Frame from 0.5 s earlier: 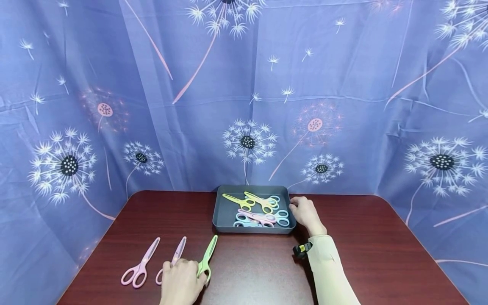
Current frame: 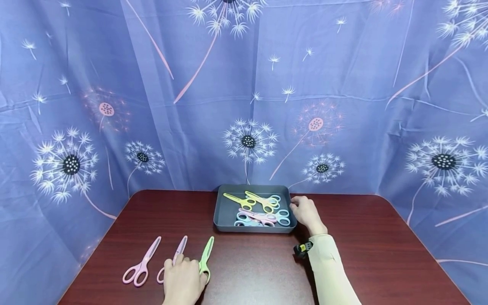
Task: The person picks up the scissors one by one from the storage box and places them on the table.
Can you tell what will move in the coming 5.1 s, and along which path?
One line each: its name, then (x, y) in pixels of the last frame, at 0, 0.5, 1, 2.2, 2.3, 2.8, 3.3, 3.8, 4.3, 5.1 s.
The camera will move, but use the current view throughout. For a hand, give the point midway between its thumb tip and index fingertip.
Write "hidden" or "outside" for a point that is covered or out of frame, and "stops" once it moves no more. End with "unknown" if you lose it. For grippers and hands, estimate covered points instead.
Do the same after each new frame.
left hand: (203, 275) (203, 275) (203, 274) (203, 274) (203, 272) (211, 259) (221, 238) (234, 222) (242, 218) (242, 222)

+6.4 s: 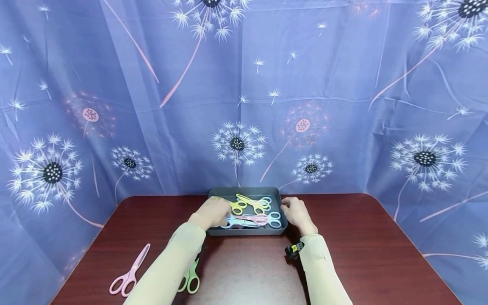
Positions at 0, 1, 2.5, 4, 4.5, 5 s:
light blue scissors: (239, 222) (233, 227) (217, 261) (217, 266) stops
left hand: (225, 220) (221, 237) (215, 280) (217, 279) (217, 279) (217, 266)

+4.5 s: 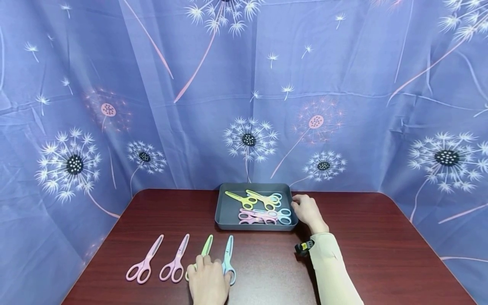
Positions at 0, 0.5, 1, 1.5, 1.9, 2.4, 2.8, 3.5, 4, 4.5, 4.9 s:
pink scissors: (254, 218) (254, 218) (254, 218) (254, 218) (254, 218) (254, 218) (254, 219) (255, 218) (253, 217) (248, 215) (244, 211)
left hand: (227, 272) (227, 259) (229, 235) (238, 222) (239, 218) (247, 217) (246, 223) (245, 222) (239, 218) (238, 215) (233, 214)

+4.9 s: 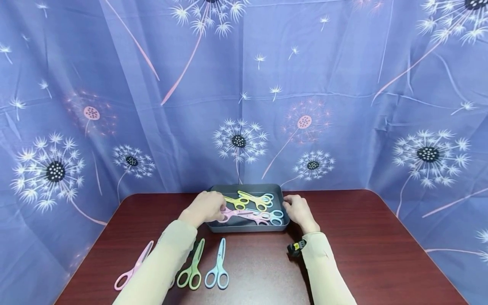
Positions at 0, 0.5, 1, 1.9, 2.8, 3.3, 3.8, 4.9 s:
pink scissors: (235, 213) (235, 215) (242, 232) (246, 254) (246, 259) (247, 258) (251, 257) (246, 259)
left hand: (224, 216) (225, 224) (235, 246) (241, 266) (243, 268) (246, 270) (253, 269) (251, 276)

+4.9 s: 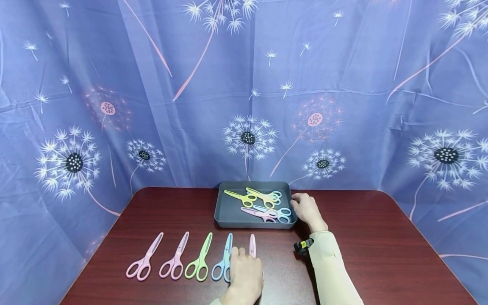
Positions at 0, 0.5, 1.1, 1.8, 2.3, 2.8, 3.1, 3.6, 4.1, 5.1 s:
left hand: (257, 272) (256, 269) (258, 246) (252, 231) (241, 214) (227, 201) (223, 191) (221, 199) stops

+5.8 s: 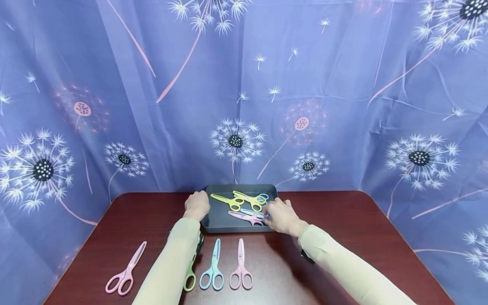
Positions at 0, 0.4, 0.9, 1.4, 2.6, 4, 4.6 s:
pink scissors: (249, 218) (249, 218) (249, 218) (249, 217) (263, 207) (271, 236) (266, 249)
right hand: (266, 218) (262, 221) (260, 223) (261, 223) (275, 217) (280, 251) (275, 266)

